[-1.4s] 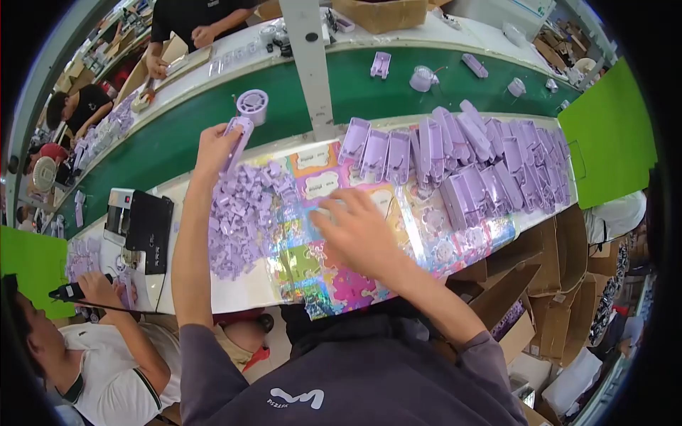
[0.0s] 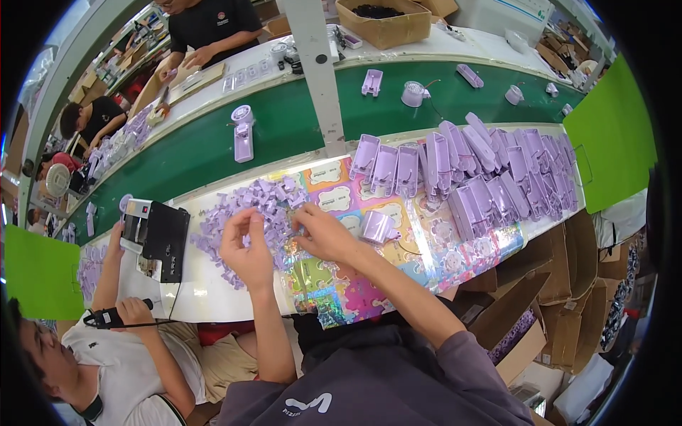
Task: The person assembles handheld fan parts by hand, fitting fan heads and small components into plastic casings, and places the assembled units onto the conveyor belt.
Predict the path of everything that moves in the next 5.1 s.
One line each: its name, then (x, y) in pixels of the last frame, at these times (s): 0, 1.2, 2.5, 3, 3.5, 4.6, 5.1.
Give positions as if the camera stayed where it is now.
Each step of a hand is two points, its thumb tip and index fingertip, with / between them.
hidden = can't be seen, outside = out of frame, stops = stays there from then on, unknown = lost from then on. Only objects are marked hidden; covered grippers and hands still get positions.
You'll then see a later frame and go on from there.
round purple fan head: (376, 227) (341, 254) (340, 281) (341, 283) (349, 264) (373, 232) (398, 218)
purple handle casing: (372, 82) (372, 82) (372, 82) (372, 82) (372, 82) (311, 91) (346, 218)
small purple hinge piece: hidden (368, 244) (361, 268) (364, 273) (351, 238) (353, 217) (392, 199)
left hand: (254, 213)/(254, 210) (357, 265)/(350, 245) (351, 268)/(350, 262) (356, 275)/(354, 270) (330, 251)/(334, 238) (295, 113)/(292, 87) (335, 254)/(309, 211)
right hand: (297, 241)/(298, 234) (369, 247)/(372, 239) (361, 278)/(359, 260) (362, 283)/(360, 265) (339, 293)/(366, 256) (364, 245)/(370, 212) (385, 226)/(409, 201)

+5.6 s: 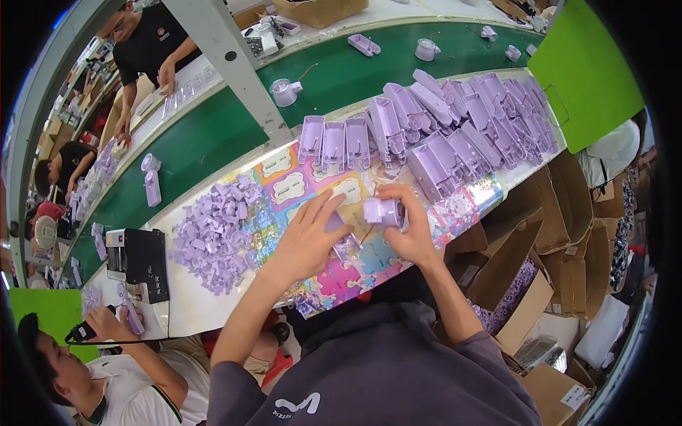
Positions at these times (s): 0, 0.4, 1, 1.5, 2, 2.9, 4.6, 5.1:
round purple fan head: (390, 213) (394, 230) (375, 228) (293, 208) (188, 142) (163, 150) stops
purple handle casing: (340, 234) (350, 238) (339, 234) (249, 227) (187, 175) (155, 192) stops
round purple fan head: (283, 92) (283, 92) (283, 92) (283, 92) (283, 92) (251, 124) (313, 270) (309, 267)
small purple hinge piece: (372, 211) (371, 233) (357, 230) hidden hidden hidden hidden hidden
small purple hinge piece: hidden hidden hidden hidden (277, 212) (301, 205) (329, 250) (320, 245)
left hand: (325, 242)/(348, 220) (352, 254)/(357, 214) (357, 245)/(354, 220) (277, 237)/(273, 211) (186, 157)/(188, 160) (264, 124)/(236, 118) (321, 254)/(319, 245) (311, 249)/(311, 246)
right hand: (391, 225)/(383, 194) (399, 244)/(384, 218) (372, 243)/(362, 223) (307, 227)/(297, 187) (275, 227)/(273, 216) (298, 214)/(302, 198) (334, 256)/(323, 236) (322, 254)/(313, 235)

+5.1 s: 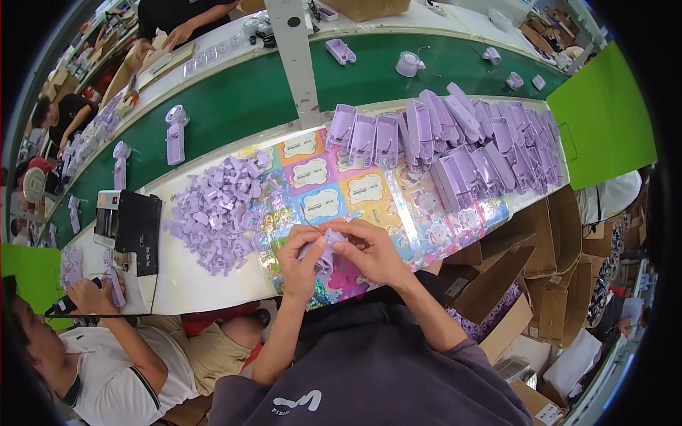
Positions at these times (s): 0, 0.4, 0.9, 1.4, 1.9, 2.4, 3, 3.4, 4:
round purple fan head: (320, 259) (356, 217) (364, 187) (374, 178) (370, 183) (373, 191) (365, 201) (361, 202) (259, 119)
purple handle casing: (340, 51) (340, 51) (340, 51) (325, 51) (260, 92) (316, 192) (322, 207) (320, 209) (228, 152)
small purple hinge piece: (335, 237) (353, 191) (334, 190) (349, 191) (339, 195) (335, 191) (331, 206) (330, 206) hidden
left hand: (322, 241)/(323, 237) (319, 213)/(331, 204) (276, 85)/(275, 82) (298, 72)/(304, 61) (239, 130)/(256, 86) (296, 216)/(313, 176) (325, 227)/(325, 192) (326, 218)/(329, 190) (237, 155)/(232, 135)
right hand: (335, 247)/(328, 226) (331, 236)/(359, 194) (349, 215)/(351, 187) (344, 213)/(365, 187) (346, 213)/(354, 190) (348, 215)/(347, 191) (364, 221)/(340, 205) (362, 219)/(337, 204) (298, 212)/(289, 184)

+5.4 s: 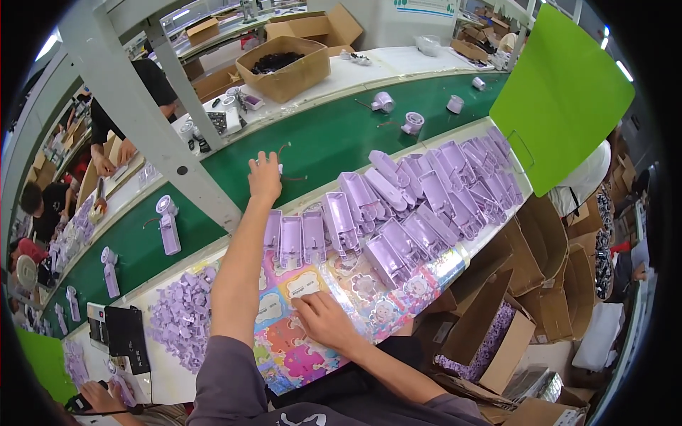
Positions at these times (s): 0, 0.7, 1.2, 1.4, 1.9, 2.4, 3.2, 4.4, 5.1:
round purple fan head: (273, 169) (275, 300) (277, 348) (284, 347) (298, 351) (308, 309) (347, 302) (329, 309) (319, 317)
purple handle casing: (272, 231) (272, 231) (272, 231) (272, 231) (272, 231) (272, 231) (277, 289) (285, 317) (275, 327)
small purple hinge piece: hidden (335, 272) (281, 324) (289, 322) (304, 325) (312, 292) (352, 284) (293, 322) (282, 330)
left hand: (276, 176)/(273, 157) (254, 274)/(273, 273) (253, 317)/(274, 320) (263, 315)/(284, 320) (297, 331)/(297, 330) (295, 299)/(295, 289) (267, 301)/(264, 280) (295, 337)/(286, 305) (284, 340)/(278, 315)
right hand: (298, 314)/(297, 300) (336, 279)/(338, 268) (284, 325)/(278, 311) (290, 327)/(288, 314) (305, 331)/(305, 317) (307, 328)/(317, 302) (327, 316)/(345, 285) (329, 329)/(302, 305) (316, 337)/(282, 320)

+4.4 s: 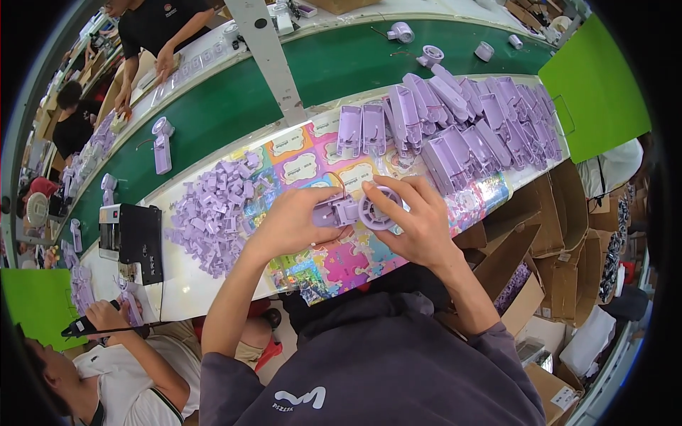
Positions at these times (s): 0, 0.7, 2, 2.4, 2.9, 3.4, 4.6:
round purple fan head: (379, 208) (365, 218) (224, 98) (216, 97) (191, 111) stops
purple handle casing: (329, 214) (317, 224) (228, 128) (213, 117) (195, 140) stops
round purple fan head: (430, 55) (430, 55) (430, 55) (430, 55) (430, 55) (402, 27) (328, 202)
small purple hinge piece: (347, 211) (333, 219) hidden hidden hidden hidden hidden
small purple hinge piece: hidden hidden (386, 183) (387, 180) (379, 178) (376, 175) (344, 202)
left hand: (345, 231)/(336, 196) (332, 234)/(327, 206) (219, 113)/(219, 114) (216, 101)/(209, 96) (386, 68)/(402, 51) (371, 64)/(380, 44) (333, 186)/(325, 191)
right hand: (382, 225)/(365, 187) (372, 230)/(343, 201) (380, 197)/(374, 184) (379, 196)/(374, 183) (373, 198)/(375, 187) (372, 197)/(374, 187) (344, 209)/(345, 188)

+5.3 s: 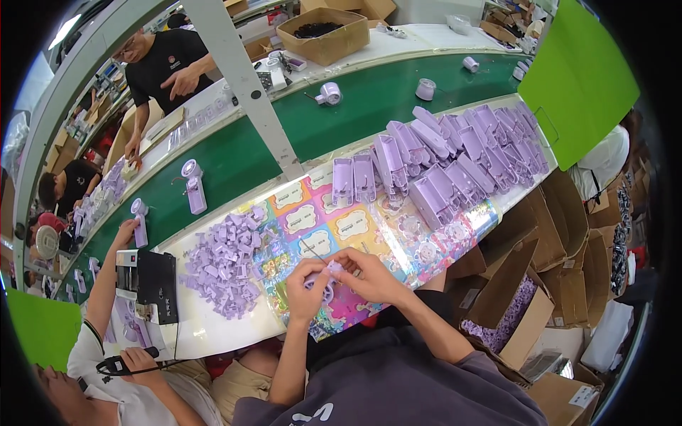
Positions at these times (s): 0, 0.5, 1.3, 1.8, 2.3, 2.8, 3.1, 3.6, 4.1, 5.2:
round purple fan head: (321, 285) (325, 287) (377, 244) (371, 244) (356, 255) (355, 255) (352, 256) (217, 167) (205, 163) (196, 168)
purple handle casing: (342, 180) (342, 180) (336, 181) (315, 239) (322, 262) (322, 263) (318, 266) (214, 207) (213, 190) (205, 194)
round purple fan head: (328, 94) (328, 94) (328, 94) (328, 94) (328, 94) (328, 94) (328, 94) (328, 94) (328, 94) (212, 157)
small purple hinge piece: (334, 268) (340, 267) (366, 233) (358, 236) (333, 260) (334, 259) (332, 262) hidden hidden hidden
left hand: (327, 272)/(324, 269) (330, 271)/(329, 270) (321, 199)/(330, 184) (317, 254)/(302, 242) (329, 281)/(327, 244) (336, 271)/(332, 247) (329, 273)/(328, 251) (218, 190)/(216, 184) (212, 175)/(198, 170) (265, 160)/(252, 144)
right hand: (335, 274)/(331, 262) (340, 276)/(337, 261) (364, 257)/(379, 229) (364, 258)/(373, 226) (359, 270)/(341, 243) (367, 264)/(336, 243) (361, 267)/(332, 245) (285, 259)/(271, 238) (346, 251)/(350, 243) (351, 238)/(352, 231)

